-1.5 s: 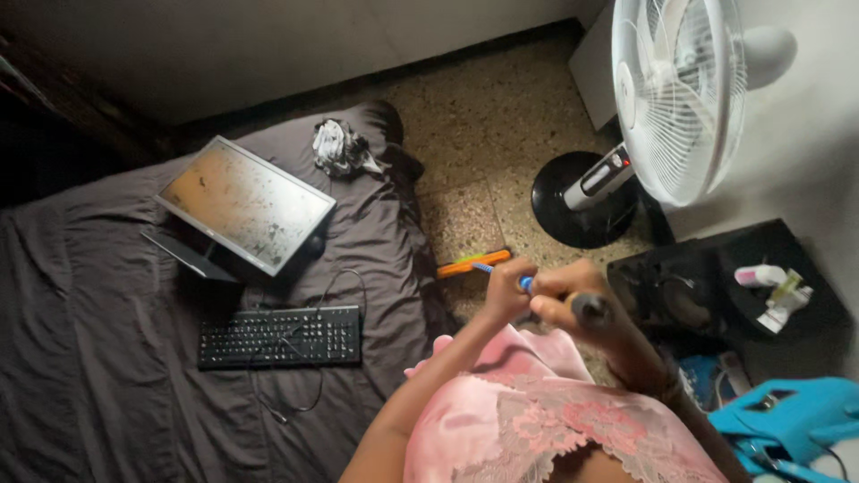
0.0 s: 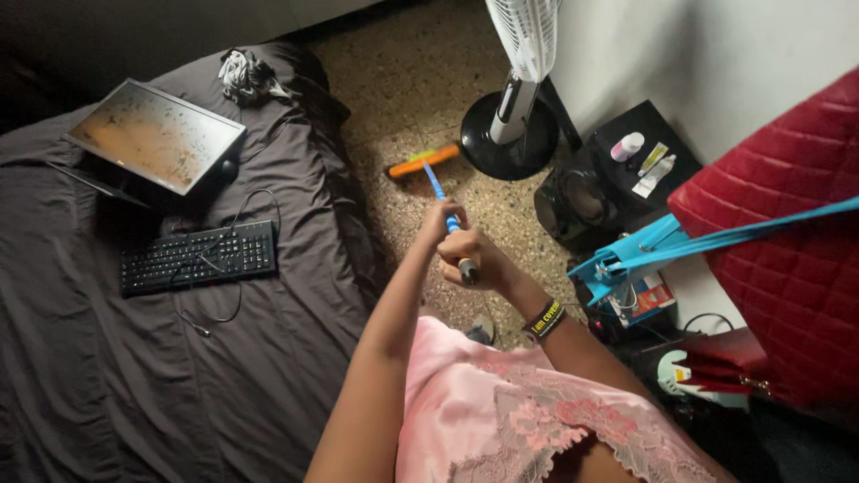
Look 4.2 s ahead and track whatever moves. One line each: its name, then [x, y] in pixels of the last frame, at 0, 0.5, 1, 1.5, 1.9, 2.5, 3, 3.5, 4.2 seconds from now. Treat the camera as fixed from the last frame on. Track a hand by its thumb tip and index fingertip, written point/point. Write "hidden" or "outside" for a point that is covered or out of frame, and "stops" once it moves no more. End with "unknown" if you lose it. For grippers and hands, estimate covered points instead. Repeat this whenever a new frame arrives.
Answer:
broom with blue handle and orange head: [443, 199] [561, 320] [569, 246] [576, 310] [414, 307] [251, 292] [195, 288] stops
left hand: [463, 213]/[461, 217] [556, 305]/[543, 294] [531, 237]/[526, 247] [540, 294]/[535, 292] [420, 260]/[421, 254] [287, 259]/[287, 270] [339, 267]/[312, 235] [358, 272]/[308, 241] [368, 322]/[315, 304]
right hand: [444, 264]/[462, 261] [580, 312]/[593, 317] [508, 311]/[530, 315] [549, 314]/[563, 324] [378, 291]/[397, 275] [346, 256]/[334, 229] [356, 249]/[329, 224] [358, 257]/[331, 226] [364, 303]/[328, 282]

